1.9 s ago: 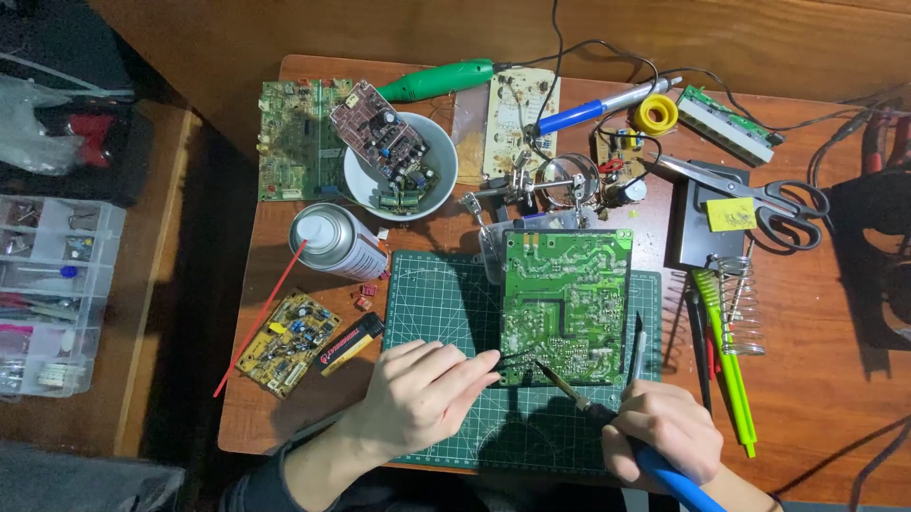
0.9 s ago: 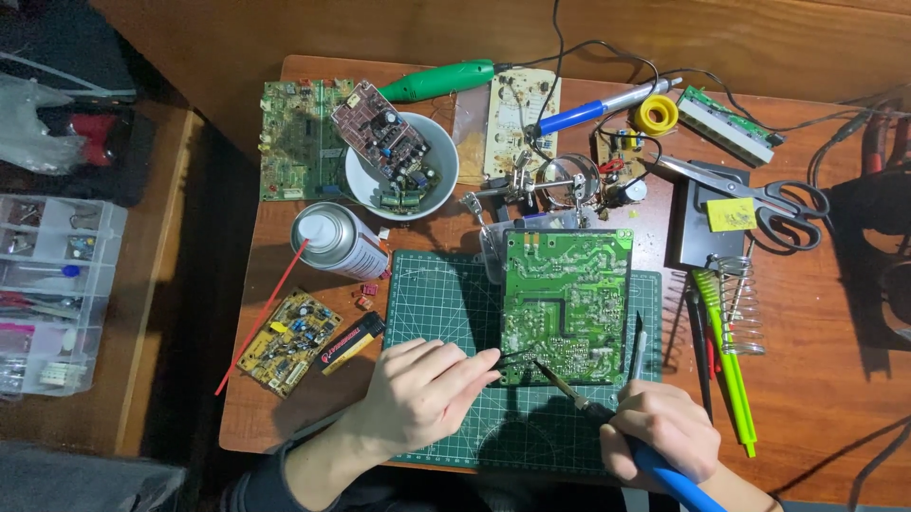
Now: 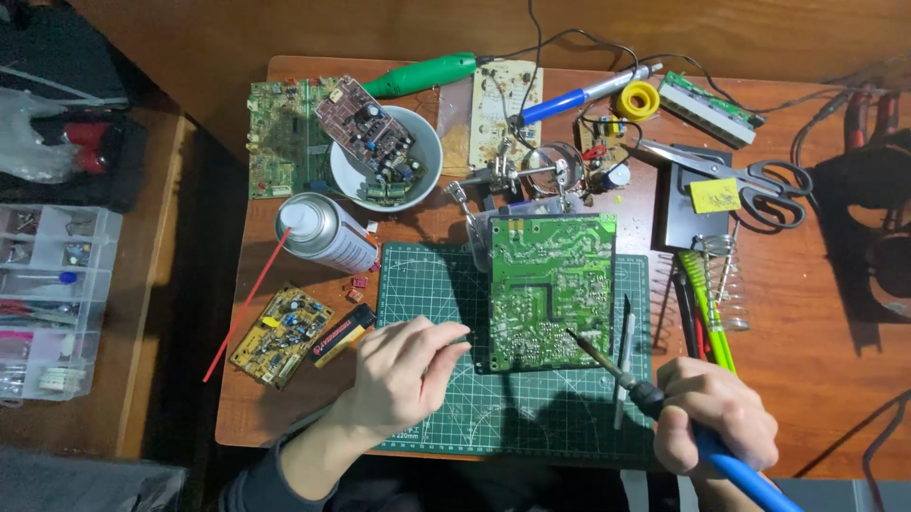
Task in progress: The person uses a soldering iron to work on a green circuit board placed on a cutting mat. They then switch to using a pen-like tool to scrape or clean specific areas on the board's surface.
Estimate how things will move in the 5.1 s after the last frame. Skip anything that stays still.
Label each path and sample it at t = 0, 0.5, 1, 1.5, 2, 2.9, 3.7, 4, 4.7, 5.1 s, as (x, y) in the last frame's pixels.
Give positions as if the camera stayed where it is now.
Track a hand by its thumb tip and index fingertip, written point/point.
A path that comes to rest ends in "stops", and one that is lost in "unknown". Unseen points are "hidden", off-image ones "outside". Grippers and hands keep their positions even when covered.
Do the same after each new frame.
blue-handled soldering iron: (697, 438) (721, 452) (705, 451) (697, 444) (714, 440) (697, 435) (773, 483) (758, 431) (727, 365) (721, 358)
black tweezers: (464, 338) (462, 344) (463, 327) (466, 331) (466, 336) (438, 326) (498, 378) (502, 385) (485, 390) (434, 363)
left hand: (466, 346)/(463, 329) (476, 348)/(460, 342) (470, 332)/(465, 322) (476, 335)/(470, 327) (480, 340)/(468, 331) (449, 327)/(449, 314) (499, 384)/(499, 371) (499, 394)/(499, 380) (483, 397)/(485, 383) (435, 370)/(427, 366)
right hand: (675, 404)/(674, 411) (691, 411)/(692, 419) (677, 420)/(673, 430) (665, 415)/(662, 422) (683, 403)/(678, 412) (668, 399)/(665, 405) (740, 445)/(753, 424) (698, 378)/(752, 374) (682, 342)/(737, 338) (663, 385)/(672, 379)

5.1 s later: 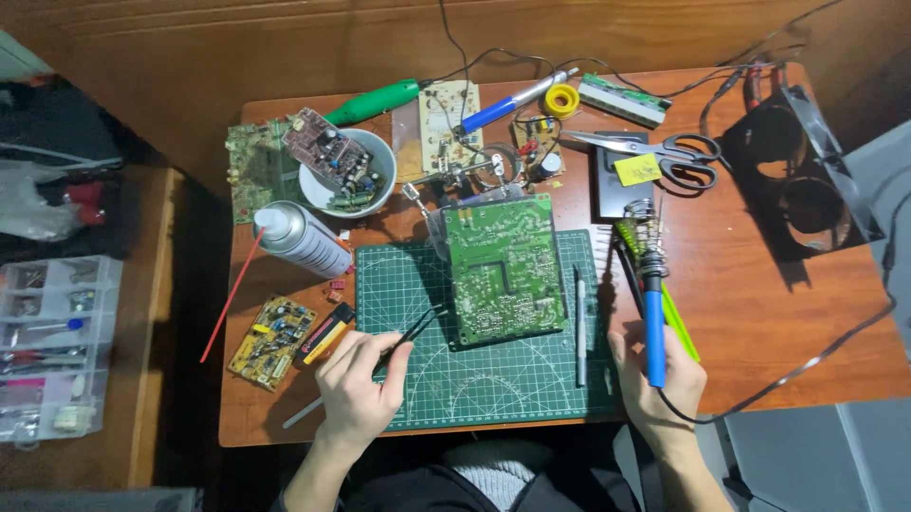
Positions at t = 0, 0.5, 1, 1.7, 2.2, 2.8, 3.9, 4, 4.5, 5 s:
black tweezers: (407, 336) (399, 315) (395, 320) stops
silver craft knife: (581, 326) (581, 326) (580, 316) (575, 326) (550, 414) (544, 417) (544, 418) (543, 418) (590, 412) (587, 421)
translucent glue stick: (313, 407) (313, 407) (313, 407) (405, 396) (406, 393) (409, 391) (413, 386) (411, 386) (418, 384) (423, 381)
left hand: (408, 341)/(401, 339) (399, 322)/(393, 317) (409, 337)/(402, 338) (484, 371)/(475, 374) (485, 368)/(478, 371) (477, 360)/(475, 380) (484, 367)/(475, 375) (480, 366)/(474, 373) (493, 365)/(486, 367) (490, 365)/(485, 365)
right hand: (617, 335)/(626, 331) (573, 319)/(587, 333) (580, 323)/(589, 324) (578, 339)/(585, 335) (520, 417)/(534, 400) (543, 409)/(531, 414) (538, 407)/(533, 417) (537, 406)/(528, 415) (597, 395)/(572, 397) (578, 405)/(574, 404)

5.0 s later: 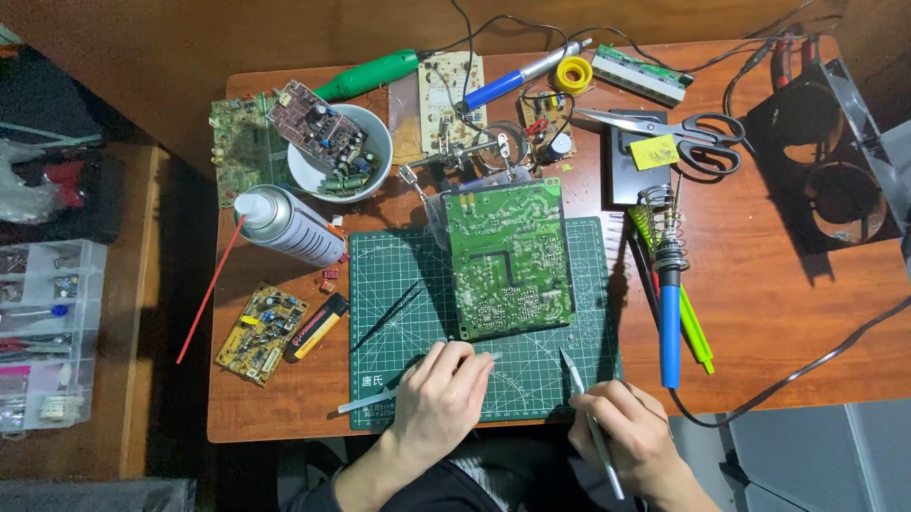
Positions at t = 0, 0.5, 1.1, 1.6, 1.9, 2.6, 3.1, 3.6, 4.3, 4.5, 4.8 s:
silver craft knife: (591, 422) (559, 417) (527, 422) stops
left hand: (490, 361)/(484, 361) (488, 361)/(480, 362) (491, 362)/(477, 374) stops
right hand: (582, 404)/(578, 403) (542, 397)/(551, 409) (512, 405)/(522, 411) (513, 405)/(525, 414) (514, 405)/(526, 417) (515, 408)/(527, 419) (512, 396)/(525, 409) (518, 407)/(534, 421) (514, 408)/(532, 422) (515, 408)/(531, 422) (511, 406)/(523, 413)

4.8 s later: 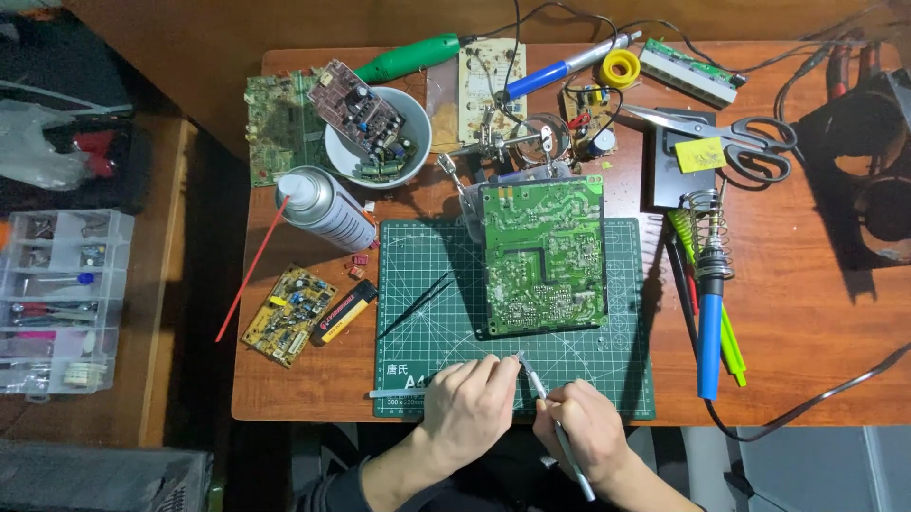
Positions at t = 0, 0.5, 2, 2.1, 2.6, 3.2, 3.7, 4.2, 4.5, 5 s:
silver craft knife: (555, 424) (556, 415) (604, 423) (607, 427) (595, 431) (563, 433) (562, 430) (605, 424) (604, 429) (600, 437)
left hand: (517, 363)/(510, 373) (518, 363)/(509, 379) (515, 357)/(512, 359) (514, 358)/(509, 358) (507, 356)/(502, 358) (507, 355)/(500, 360) (506, 355)/(499, 364) (524, 362)/(521, 366) stops
right hand: (540, 406)/(551, 414) (542, 390)/(549, 399) (593, 397)/(608, 412) (597, 403)/(605, 413) (584, 404)/(592, 421) (552, 405)/(562, 423) (549, 405)/(556, 416) (594, 400)/(605, 411) (589, 409)/(602, 416) (585, 408)/(594, 425)

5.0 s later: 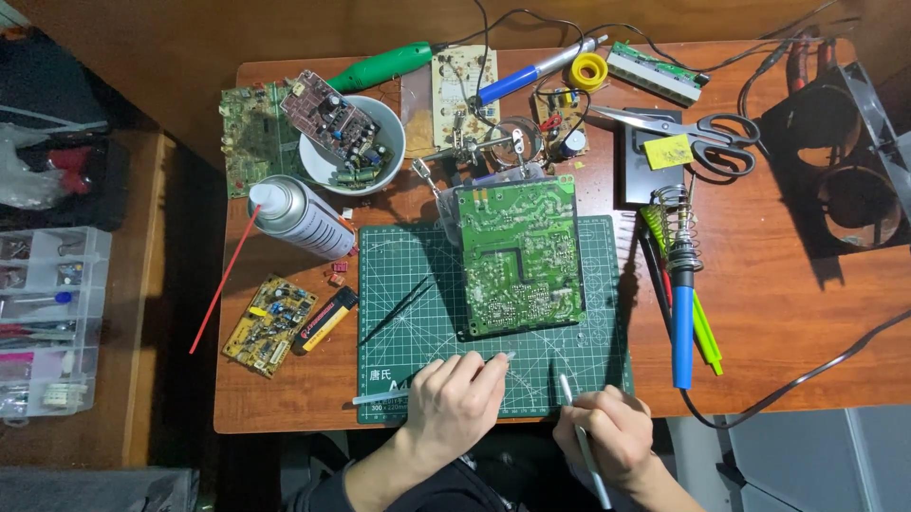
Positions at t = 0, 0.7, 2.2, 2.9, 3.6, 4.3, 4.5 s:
silver craft knife: (581, 431) (547, 429) (558, 421) (557, 421) (562, 418) stops
translucent glue stick: (431, 384) (434, 386) (434, 388) (423, 371) (429, 373) (447, 374) (447, 373)
right hand: (565, 403)/(574, 419) (528, 411)/(545, 424) (538, 398)/(556, 414) (541, 395)/(552, 412) (546, 393)/(562, 414) (545, 395)/(559, 406) (546, 400)/(561, 411)

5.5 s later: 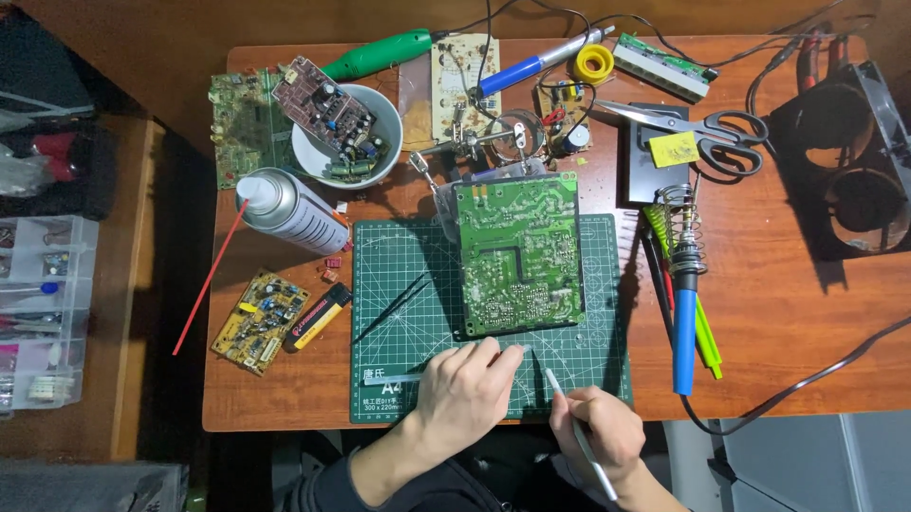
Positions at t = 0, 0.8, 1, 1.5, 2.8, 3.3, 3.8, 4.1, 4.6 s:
silver craft knife: (575, 427) (565, 424) (557, 424) (552, 424) (572, 422) (574, 420) (574, 419) (573, 418) (583, 423)
left hand: (511, 355)/(513, 355) (510, 358)/(510, 363) (514, 363)/(513, 362) (539, 374)/(517, 361) (513, 356)/(503, 373) stops

